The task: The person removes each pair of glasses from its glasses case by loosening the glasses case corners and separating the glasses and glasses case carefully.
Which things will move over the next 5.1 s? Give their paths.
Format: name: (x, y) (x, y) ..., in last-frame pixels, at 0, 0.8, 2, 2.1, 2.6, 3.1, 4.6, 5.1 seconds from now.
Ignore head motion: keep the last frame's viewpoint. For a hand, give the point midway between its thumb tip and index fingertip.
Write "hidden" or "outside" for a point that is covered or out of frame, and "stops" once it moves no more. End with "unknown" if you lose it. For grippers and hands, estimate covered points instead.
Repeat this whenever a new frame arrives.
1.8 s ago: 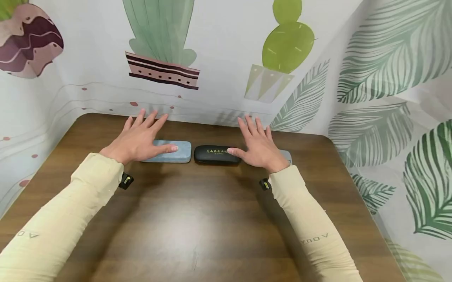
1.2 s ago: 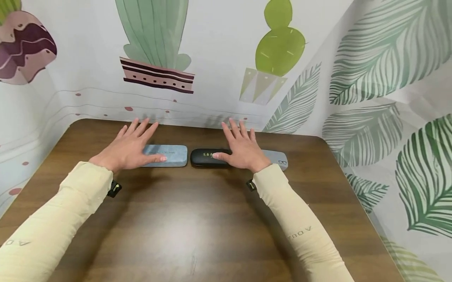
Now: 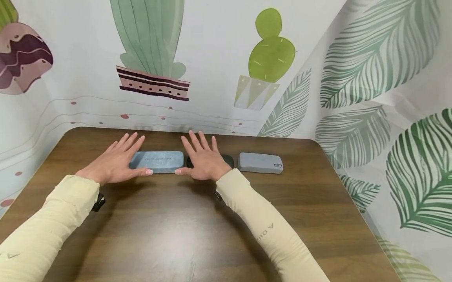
left hand: (149, 153) (146, 157) (144, 162) (144, 161) (144, 162) (141, 158) (140, 159) (138, 167)

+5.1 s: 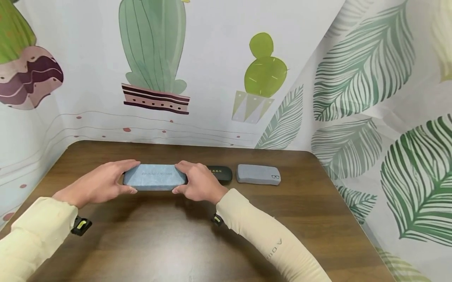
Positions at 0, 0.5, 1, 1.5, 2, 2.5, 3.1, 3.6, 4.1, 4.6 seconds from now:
light blue glasses case: (155, 177) (151, 188) (150, 196) stops
left hand: (139, 177) (136, 188) (136, 196) stops
right hand: (174, 180) (172, 190) (170, 199) (168, 198) (169, 198) (170, 198) (170, 198) (171, 199) (174, 198) (176, 192)

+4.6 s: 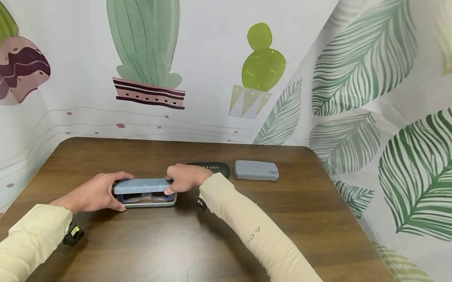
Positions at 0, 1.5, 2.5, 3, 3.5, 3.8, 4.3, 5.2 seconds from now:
right hand: (172, 190) (167, 176) (150, 192) (142, 205) (145, 195) (148, 193) (148, 198) (149, 199)

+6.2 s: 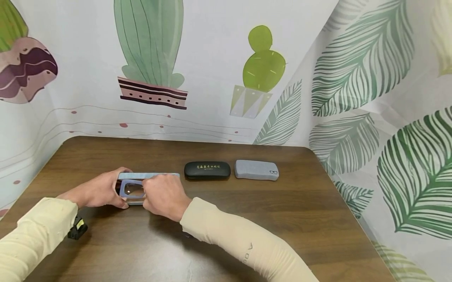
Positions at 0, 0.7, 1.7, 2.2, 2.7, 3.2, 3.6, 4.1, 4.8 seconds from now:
blue-framed sunglasses: (145, 189) (145, 196) (137, 218) (134, 231) (134, 234) stops
right hand: (154, 196) (155, 202) (144, 222) (141, 231) (141, 235) (133, 237) (132, 237) (131, 222) (156, 202)

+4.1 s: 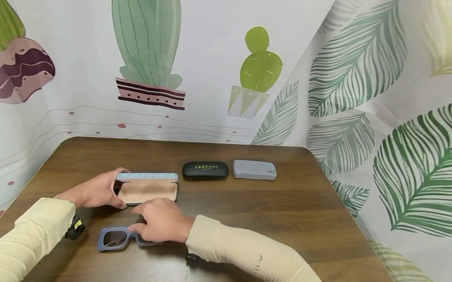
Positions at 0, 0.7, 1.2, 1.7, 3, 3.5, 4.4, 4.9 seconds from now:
right hand: (129, 222) (154, 202) (170, 179) (170, 174) (167, 182) (167, 185) (167, 189) (167, 191)

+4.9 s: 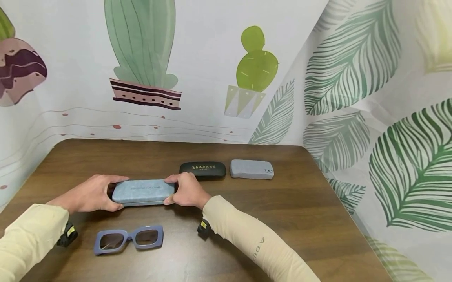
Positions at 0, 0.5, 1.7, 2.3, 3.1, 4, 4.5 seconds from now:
light blue glasses case: (143, 193) (143, 194) (140, 186) (139, 175) stops
left hand: (127, 194) (129, 196) (126, 188) (123, 177) stops
right hand: (164, 192) (165, 193) (164, 185) (161, 175) stops

